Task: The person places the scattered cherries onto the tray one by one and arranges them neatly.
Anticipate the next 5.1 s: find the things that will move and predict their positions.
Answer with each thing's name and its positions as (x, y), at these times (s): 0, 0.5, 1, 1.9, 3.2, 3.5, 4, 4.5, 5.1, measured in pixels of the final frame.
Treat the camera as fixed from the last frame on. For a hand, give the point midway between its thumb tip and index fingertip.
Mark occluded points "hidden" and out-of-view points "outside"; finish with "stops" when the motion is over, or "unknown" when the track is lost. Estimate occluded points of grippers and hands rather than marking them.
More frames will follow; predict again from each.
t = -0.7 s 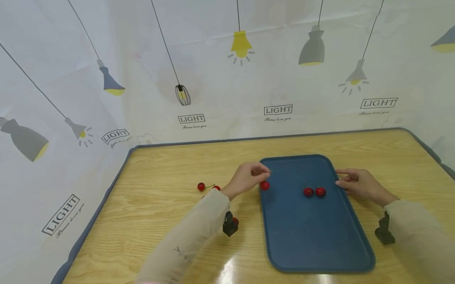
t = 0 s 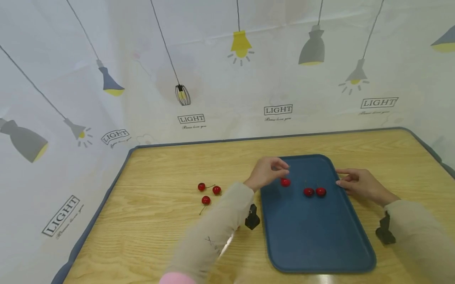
red cherry: (285, 182) (293, 188) (299, 194) stops
left hand: (286, 170) (294, 175) (297, 181) (293, 181) stops

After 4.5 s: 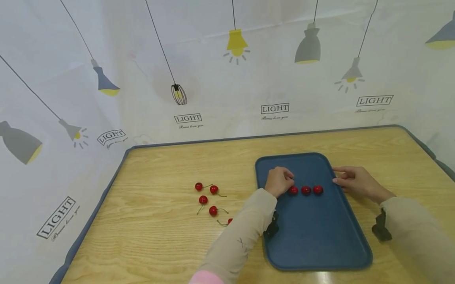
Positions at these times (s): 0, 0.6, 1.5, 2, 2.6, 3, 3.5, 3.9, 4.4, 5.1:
left hand: (290, 178) (290, 178) (288, 175) (277, 172) (254, 189) (242, 198) (233, 205) (230, 207) stops

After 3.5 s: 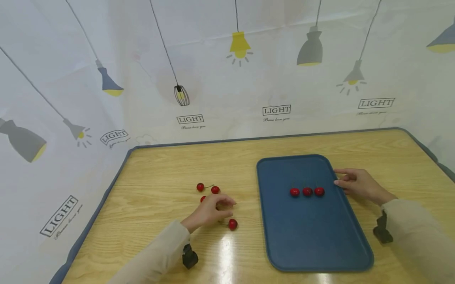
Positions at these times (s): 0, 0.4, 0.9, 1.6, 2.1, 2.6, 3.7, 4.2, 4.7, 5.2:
red cherry: hidden hidden hidden hidden (218, 219) (230, 211) (267, 200) (277, 194) (280, 192) (280, 192)
left hand: (235, 206) (231, 207) (229, 206) (229, 210) (230, 208) (238, 197) (271, 185) (279, 179) stops

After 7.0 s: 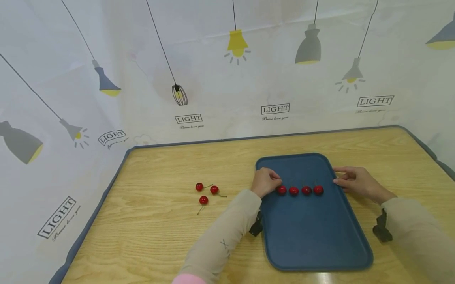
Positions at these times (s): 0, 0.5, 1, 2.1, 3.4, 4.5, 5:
left hand: (279, 178) (278, 178) (277, 179) (279, 178) (254, 179) (222, 186) (224, 186)

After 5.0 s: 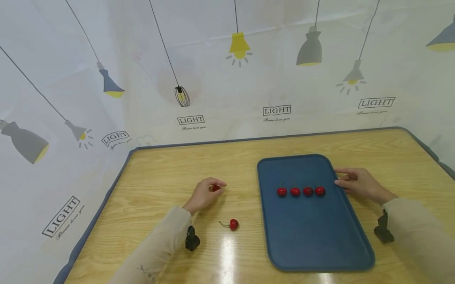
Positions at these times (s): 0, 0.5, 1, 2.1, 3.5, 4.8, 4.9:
red cherry: (215, 188) (216, 188) (218, 188) (224, 199) (295, 219) (330, 220) (331, 220)
left hand: (225, 186) (227, 186) (229, 188) (230, 187) (295, 203) (325, 204) (325, 204)

